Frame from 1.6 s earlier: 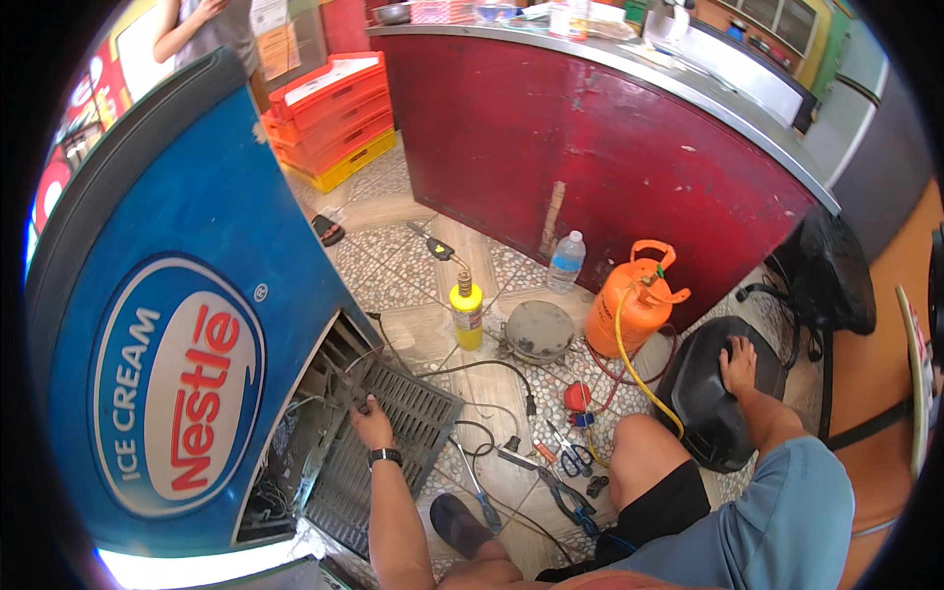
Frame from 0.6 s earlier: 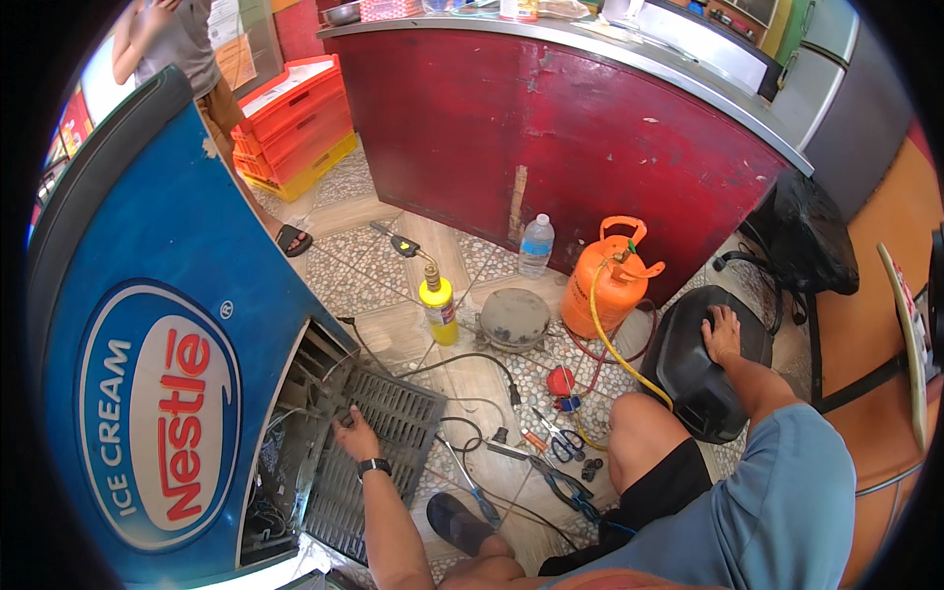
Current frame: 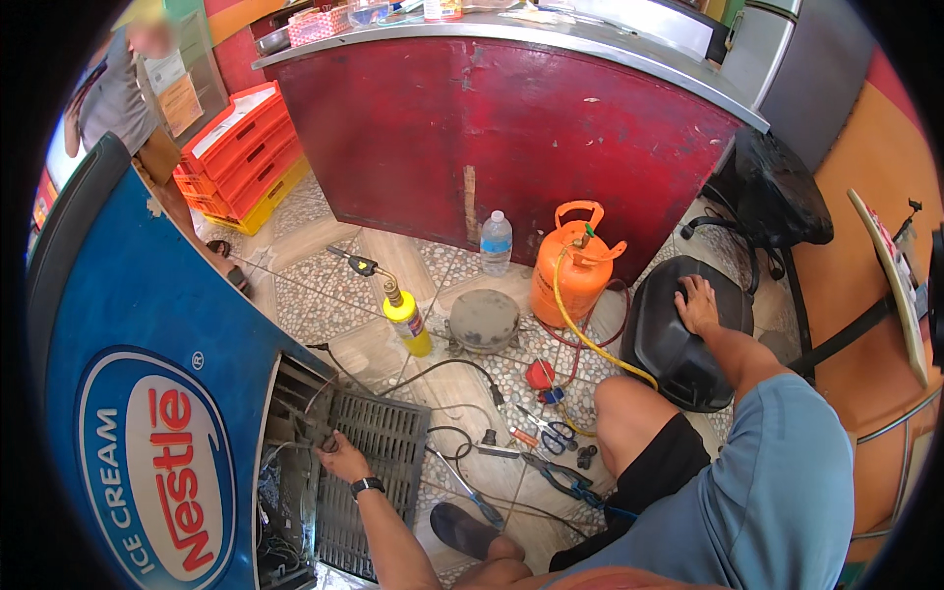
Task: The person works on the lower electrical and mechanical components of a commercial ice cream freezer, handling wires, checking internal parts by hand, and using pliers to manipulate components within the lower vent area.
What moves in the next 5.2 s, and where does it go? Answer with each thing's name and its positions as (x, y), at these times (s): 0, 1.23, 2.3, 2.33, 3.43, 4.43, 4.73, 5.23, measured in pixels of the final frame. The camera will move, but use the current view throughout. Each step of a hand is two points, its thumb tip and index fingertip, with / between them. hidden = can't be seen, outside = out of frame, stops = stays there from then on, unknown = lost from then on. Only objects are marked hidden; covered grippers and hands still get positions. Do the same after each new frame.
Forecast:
left hand: (335, 432)/(311, 447) (337, 426)/(321, 435) (336, 428)/(327, 433) (337, 428)/(327, 433) (338, 426)/(330, 428) (339, 439)/(333, 431) (336, 445)/(327, 438) (336, 429)/(335, 429)
right hand: (680, 295)/(683, 281) (681, 295)/(684, 280) (681, 294)/(683, 280) (681, 294)/(683, 280) (681, 295)/(684, 280) (688, 280)/(691, 265) stops

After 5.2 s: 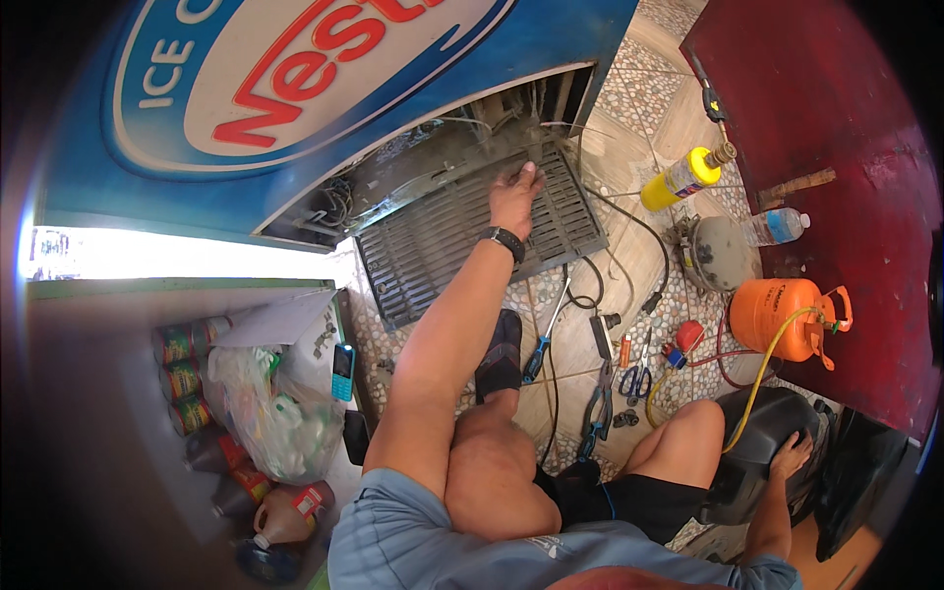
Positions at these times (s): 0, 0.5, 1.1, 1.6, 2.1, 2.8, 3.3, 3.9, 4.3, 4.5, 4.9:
left hand: (530, 166)/(522, 164) (545, 168)/(534, 166) (541, 165)/(538, 163) (523, 177)/(500, 166) (522, 177)/(502, 162) (466, 274)/(462, 256) (438, 332)/(432, 320) (358, 253)/(345, 244) (307, 197)/(289, 199) (331, 197)/(314, 202) (319, 183)/(316, 192)

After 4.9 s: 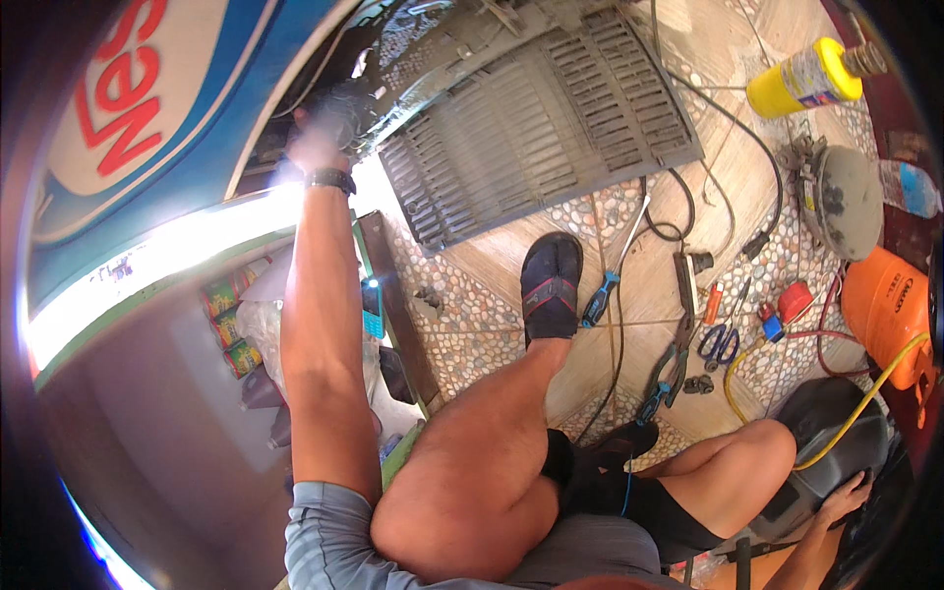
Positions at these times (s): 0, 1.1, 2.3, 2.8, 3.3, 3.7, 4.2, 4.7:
left hand: (311, 107)/(316, 115) (403, 171)/(397, 168) (324, 345)/(328, 334) unknown
right hand: (864, 473)/(873, 472) (865, 461)/(872, 468) (866, 440)/(874, 444) (862, 437)/(873, 439) (863, 439)/(873, 441) (863, 440)/(874, 442) (855, 443)/(867, 445) (807, 455)/(842, 457)

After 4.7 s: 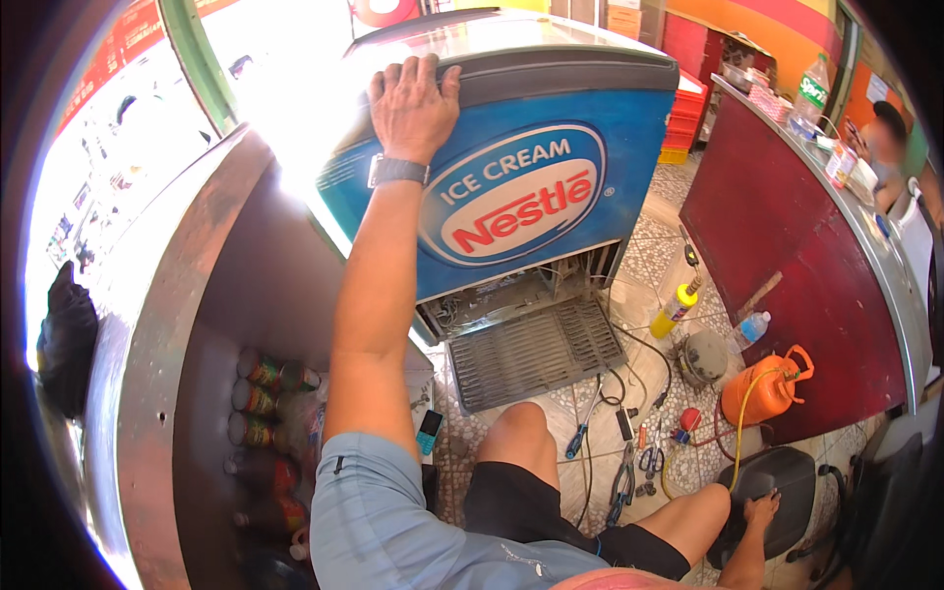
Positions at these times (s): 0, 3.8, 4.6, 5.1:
screwdriver with black and blue handle: (615, 506) (663, 436) (614, 405) (604, 303)
right hand: (749, 504)/(778, 488) (657, 448)/(665, 441) (610, 432)/(619, 413) (609, 337)/(614, 319)

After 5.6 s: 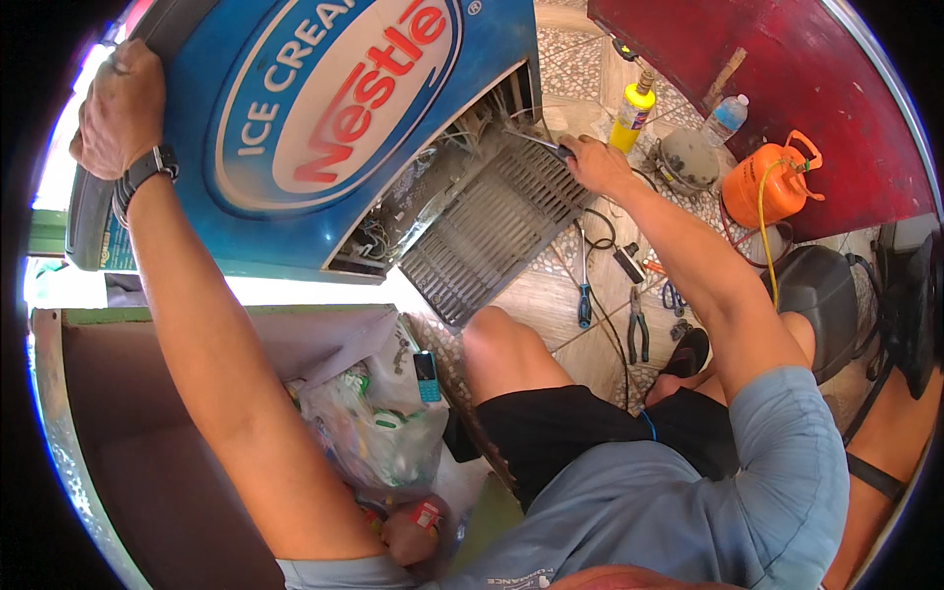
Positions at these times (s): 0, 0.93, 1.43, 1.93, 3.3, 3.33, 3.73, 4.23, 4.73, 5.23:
screwdriver with black and blue handle: (546, 145) (561, 160) (577, 156) (570, 173) (541, 176) (535, 177) (536, 197) (550, 158) (531, 180) (550, 160)
right hand: (571, 159)/(562, 140) (567, 175)/(574, 160) (571, 172)/(583, 170) (551, 185)/(562, 181) (540, 191)/(550, 182) (536, 192)/(546, 182) (537, 218)/(550, 199) (560, 177)/(560, 160) (550, 185)/(548, 166) (552, 182)/(555, 167)

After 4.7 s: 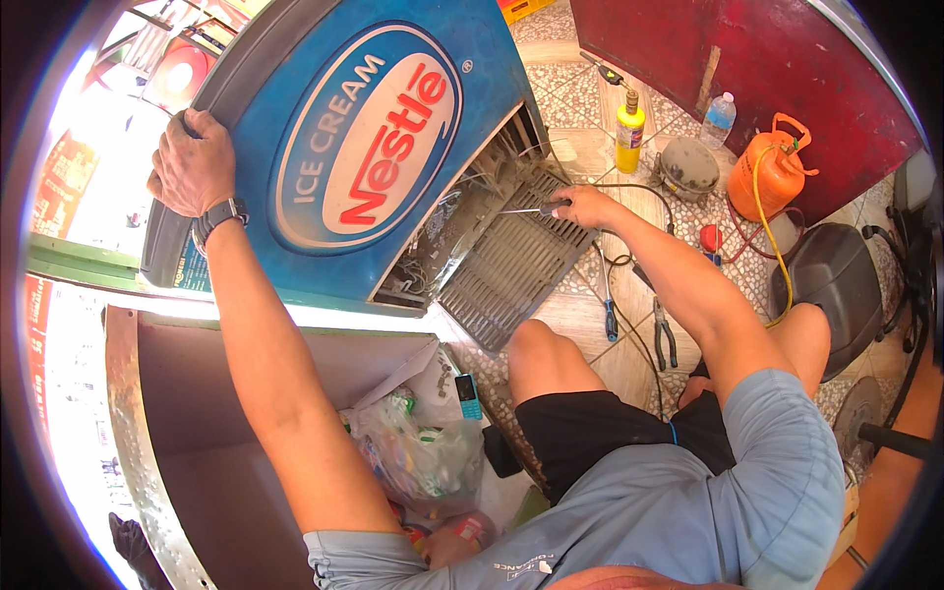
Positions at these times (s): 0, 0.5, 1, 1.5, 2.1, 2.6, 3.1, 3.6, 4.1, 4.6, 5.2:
screwdriver with black and blue handle: (540, 209) (555, 190) (554, 207) (560, 194) (574, 197) (554, 225) (568, 203) (572, 187) (567, 219) (556, 186) (557, 201)
right hand: (556, 212)/(554, 196) (559, 209)/(561, 195) (564, 216)/(569, 202) (573, 203)/(581, 195) (579, 205)/(586, 197) (567, 236)/(574, 221) (565, 225)/(577, 212) (563, 207)/(574, 198) (566, 232)/(577, 220) (559, 202)/(566, 188) (565, 213)/(573, 206)

